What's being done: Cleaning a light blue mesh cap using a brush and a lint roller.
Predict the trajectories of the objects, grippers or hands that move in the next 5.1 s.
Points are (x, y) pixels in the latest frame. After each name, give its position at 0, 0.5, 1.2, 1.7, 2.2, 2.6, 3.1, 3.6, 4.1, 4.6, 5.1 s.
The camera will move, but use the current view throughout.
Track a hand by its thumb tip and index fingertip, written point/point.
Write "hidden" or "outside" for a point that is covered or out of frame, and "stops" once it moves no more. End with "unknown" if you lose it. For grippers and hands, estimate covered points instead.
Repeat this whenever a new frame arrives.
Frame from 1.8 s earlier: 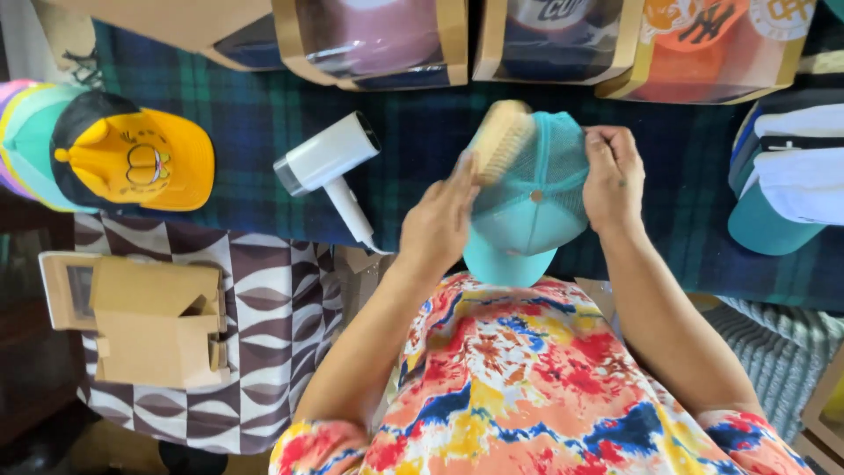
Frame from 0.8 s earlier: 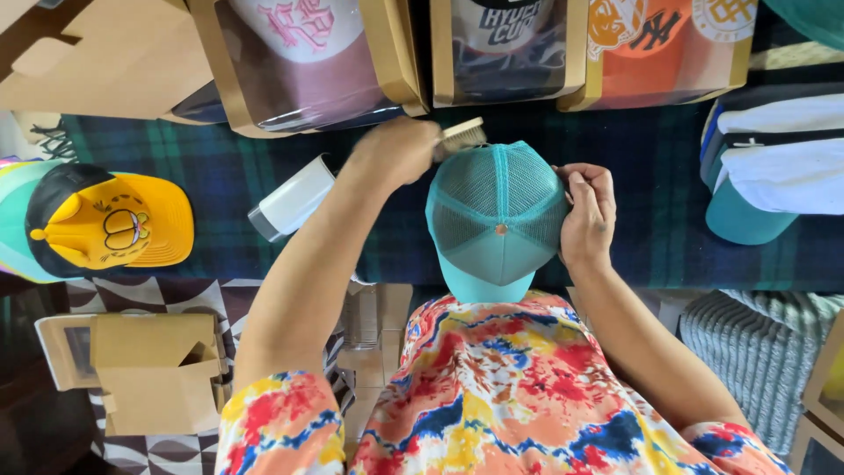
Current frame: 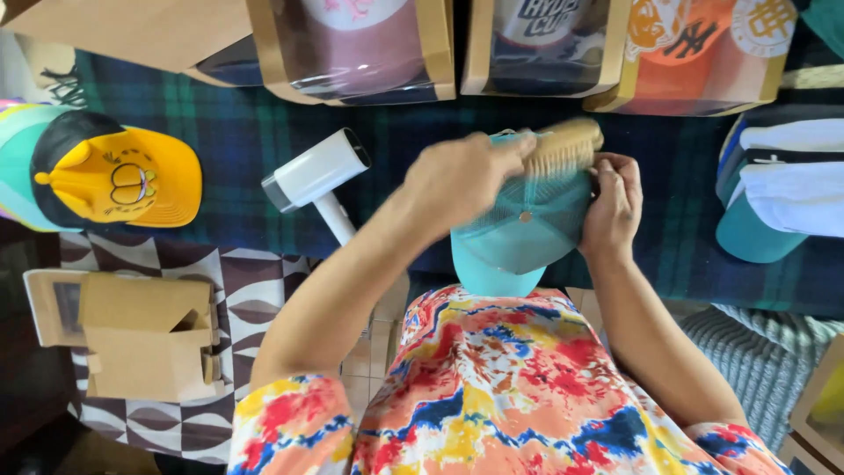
wooden bristle brush: (555, 148) (473, 193) (504, 244) (416, 214) (509, 251) (577, 108) (580, 135) (596, 197) (531, 252) (469, 263) (526, 296)
light blue mesh cap: (520, 215) (508, 205) (508, 207) (508, 222) (518, 206) (511, 207) (509, 210) (505, 199) (512, 201) (521, 201) (520, 198)
left hand: (506, 165)/(517, 142) (455, 249)/(447, 211) (478, 288)/(481, 264) (436, 262)/(431, 252) (480, 266)/(449, 235) (479, 264)/(461, 249) (479, 264)/(461, 249) (475, 262)/(458, 247) (478, 261)/(460, 248) (431, 240)/(468, 254) (435, 237)/(468, 251)
right hand: (606, 162)/(591, 157) (576, 148)/(565, 134) (575, 150)/(562, 142) (526, 249)/(530, 231) (540, 276)/(542, 241) (583, 158)/(596, 145) (599, 157)/(613, 169) (603, 236)/(593, 255) (560, 280)/(579, 290) (497, 301)/(511, 299) (545, 318)/(558, 315)

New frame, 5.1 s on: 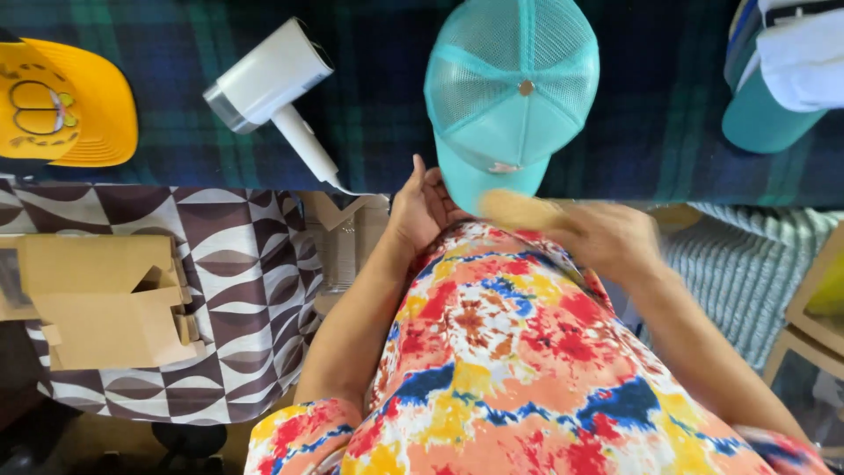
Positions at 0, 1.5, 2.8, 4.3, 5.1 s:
wooden bristle brush: (524, 212) (469, 184) (575, 158) (652, 111) (609, 111)
left hand: (418, 157)/(456, 172) (432, 169)/(451, 180) (435, 171)/(445, 177) (442, 178)/(450, 185) (442, 176)/(451, 183)
right hand: (546, 233)/(560, 229) (504, 211)/(508, 201) (587, 186)/(601, 191) (649, 159)/(670, 167) (605, 165)/(614, 168)

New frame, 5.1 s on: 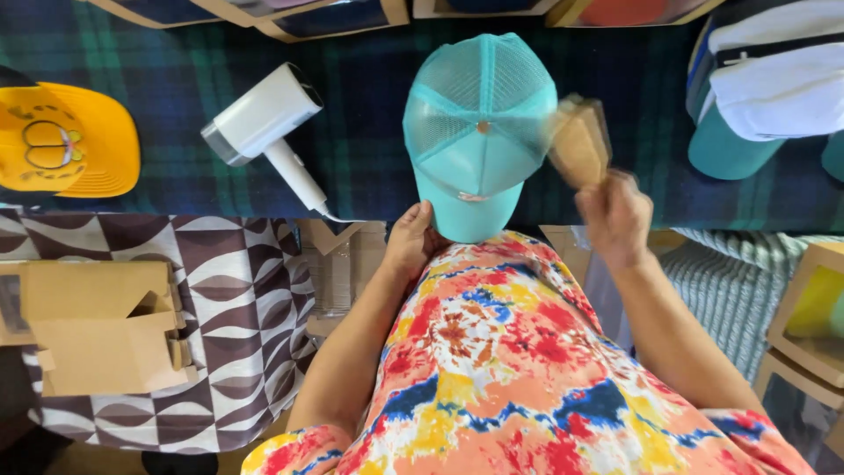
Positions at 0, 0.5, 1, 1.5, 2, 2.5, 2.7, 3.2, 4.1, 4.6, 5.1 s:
wooden bristle brush: (580, 145) (586, 174) (521, 188) (439, 199) (413, 147) (371, 150) (426, 215) (468, 213) (371, 150) (429, 228) (368, 196)
left hand: (430, 205)/(438, 210) (428, 205)/(436, 211) (431, 207)/(439, 211) (470, 232)/(478, 218) (406, 185)/(416, 205) (355, 163)/(338, 151) (391, 211)/(391, 202) (432, 220)/(408, 212) (378, 188)/(368, 202) (405, 238)/(391, 232) (391, 223)/(406, 225)
right hand: (579, 195)/(588, 198) (581, 214)/(590, 213) (544, 219)/(558, 221) (492, 237)/(494, 212) (482, 75)/(476, 44) (473, 68)/(467, 39) (471, 65)/(465, 37) (472, 70)/(466, 41) (478, 64)/(472, 37) (479, 62)/(474, 36) (426, 262)/(431, 230)

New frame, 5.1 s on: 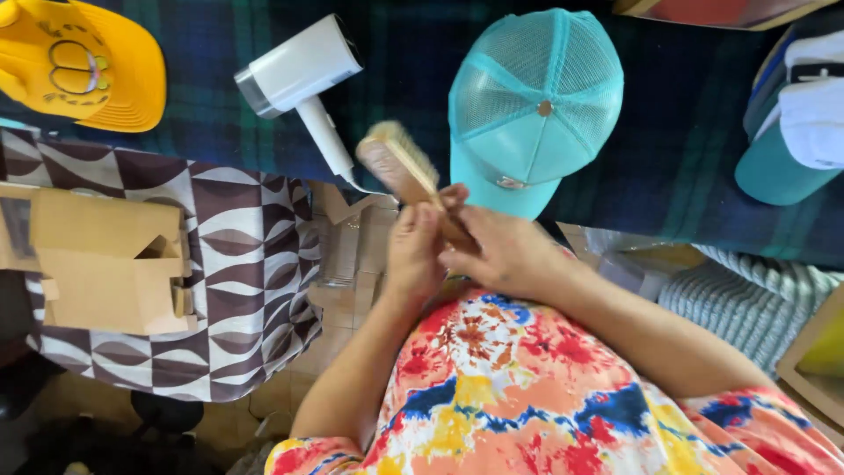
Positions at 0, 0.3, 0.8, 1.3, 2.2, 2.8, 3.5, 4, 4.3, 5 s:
wooden bristle brush: (402, 168) (450, 202) (526, 194) (588, 8) outside (626, 54) (569, 121) (623, 55) (590, 30) (627, 82)
light blue mesh cap: (531, 112) (531, 112) (527, 117) (546, 82) (559, 37) (532, 113) (529, 140) (527, 143) (557, 108) (562, 110)
left hand: (423, 199)/(438, 203) (397, 194)/(428, 184) (471, 181)/(467, 178) (564, 187)/(562, 179) (567, 161)/(573, 160) (450, 100)/(446, 82) (478, 210)/(473, 200) (475, 208)/(458, 194) (569, 182)/(565, 178) (568, 177)/(564, 177)
right hand: (454, 244)/(462, 212) (489, 232)/(494, 224) (587, 217)/(599, 192) (633, 61)/(640, 41) (640, 47)/(632, 0) (615, 108)/(589, 123) (624, 149)/(630, 128) (645, 114)/(644, 97) (635, 59)/(627, 56) (628, 145)/(634, 133)

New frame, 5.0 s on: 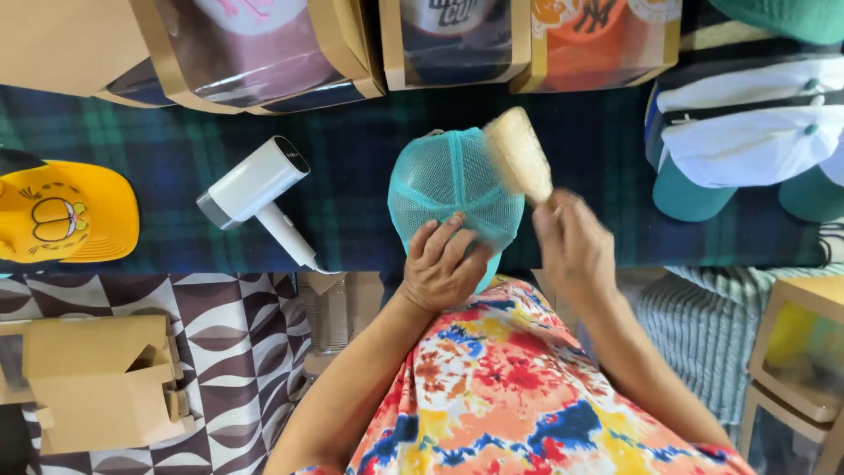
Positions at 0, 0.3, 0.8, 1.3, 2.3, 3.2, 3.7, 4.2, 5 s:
wooden bristle brush: (521, 158) (528, 158) (540, 194) (531, 197) (533, 206) (516, 138) (441, 157) (490, 193) (392, 128)
left hand: (485, 248)/(482, 247) (487, 249)/(486, 243) (487, 248)/(486, 240) (487, 248)/(487, 240) (485, 250)/(487, 244) (485, 252)/(487, 245) (475, 198)/(472, 194) (457, 177)/(438, 181) (385, 145)/(365, 157)
right hand: (533, 209)/(539, 196) (543, 199)/(541, 195) (541, 240)/(526, 246) (539, 243)/(534, 240) (543, 250)/(545, 235) (542, 180)/(538, 186) (467, 237)/(469, 200) (467, 250)/(466, 244) (466, 245)/(469, 246)

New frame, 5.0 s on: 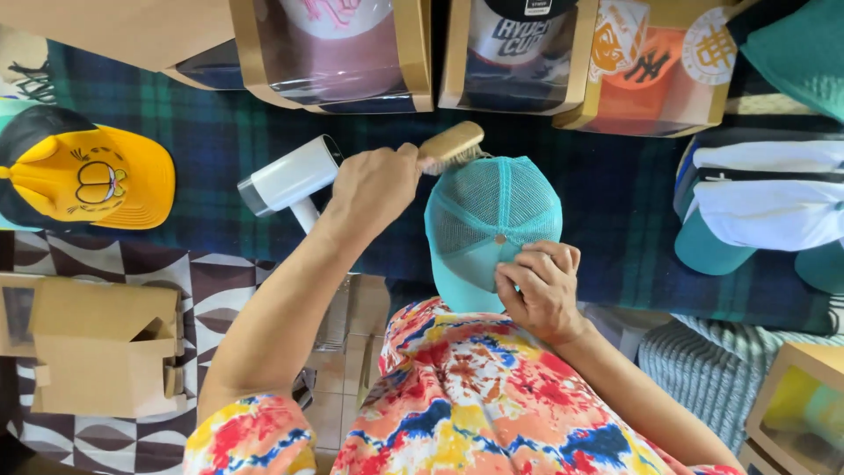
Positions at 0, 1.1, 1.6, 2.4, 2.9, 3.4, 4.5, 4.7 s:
wooden bristle brush: (447, 148) (437, 223) (478, 250) (490, 240) (477, 227) (426, 173) (503, 225) (411, 260)
left hand: (439, 163)/(415, 171) (426, 270)/(422, 270) (457, 295)/(444, 294) (452, 267)/(439, 271) (438, 260)/(428, 260) (408, 184)/(397, 194) (468, 269)/(452, 273) (411, 290)/(409, 299)
right hand: (500, 269)/(502, 271) (493, 270)/(526, 215) (497, 266)/(530, 212) (498, 267)/(531, 212) (494, 269)/(529, 215) (495, 270)/(528, 215) (539, 208)/(554, 192) (520, 201)/(535, 172)

